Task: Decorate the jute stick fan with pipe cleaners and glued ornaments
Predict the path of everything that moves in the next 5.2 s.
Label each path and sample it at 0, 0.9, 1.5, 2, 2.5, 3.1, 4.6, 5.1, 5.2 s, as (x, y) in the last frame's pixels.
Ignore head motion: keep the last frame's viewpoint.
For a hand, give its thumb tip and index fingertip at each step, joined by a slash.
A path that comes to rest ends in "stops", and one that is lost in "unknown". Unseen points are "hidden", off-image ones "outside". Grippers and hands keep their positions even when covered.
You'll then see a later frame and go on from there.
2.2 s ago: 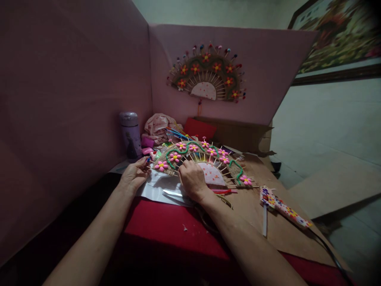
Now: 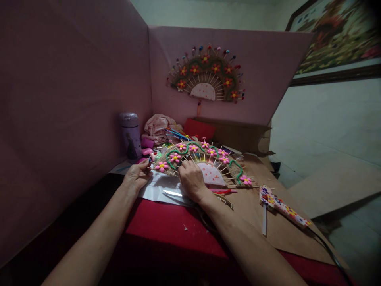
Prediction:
left hand: (150, 164)/(147, 160) (150, 164)/(147, 160) (143, 158)/(143, 159) unknown
right hand: (180, 171)/(180, 172) (180, 171)/(180, 172) (180, 172)/(180, 172) (181, 171)/(180, 171) (190, 156)/(190, 162) (208, 190)/(205, 185) (200, 189)/(200, 187) (200, 163)/(199, 163) (200, 163)/(198, 163)

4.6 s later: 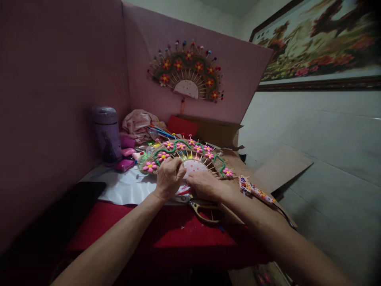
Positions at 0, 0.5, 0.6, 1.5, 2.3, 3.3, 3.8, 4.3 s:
pink pipe cleaner: hidden (199, 165) (198, 165) (204, 169) (211, 166) (209, 162) (210, 170) (207, 163)
left hand: (182, 163)/(181, 170) (182, 162)/(186, 158) (182, 162)/(185, 163) (180, 163)/(180, 168) (183, 165)/(184, 166) stops
right hand: (192, 186)/(191, 184) (191, 161)/(190, 161) (191, 161)/(189, 161) (188, 160)/(186, 161) (189, 162)/(188, 164) (187, 164)/(187, 165) stops

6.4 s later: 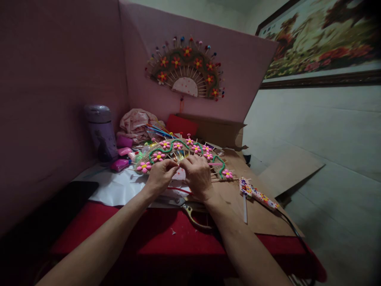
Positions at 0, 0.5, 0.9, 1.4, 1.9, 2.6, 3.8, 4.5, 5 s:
pink pipe cleaner: (200, 164) (190, 167) (190, 164) (182, 164) (179, 163) (179, 162) (179, 163) (177, 164) (175, 164)

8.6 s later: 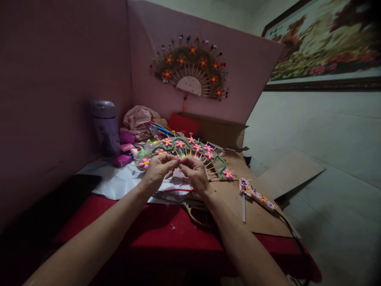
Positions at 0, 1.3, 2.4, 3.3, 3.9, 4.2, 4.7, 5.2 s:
left hand: (181, 160)/(178, 163) (182, 165)/(181, 167) (184, 168)/(181, 170) (181, 163)/(182, 161) (179, 163)/(178, 165) (176, 166)/(178, 168) (181, 161)/(178, 164) (179, 165)/(178, 168)

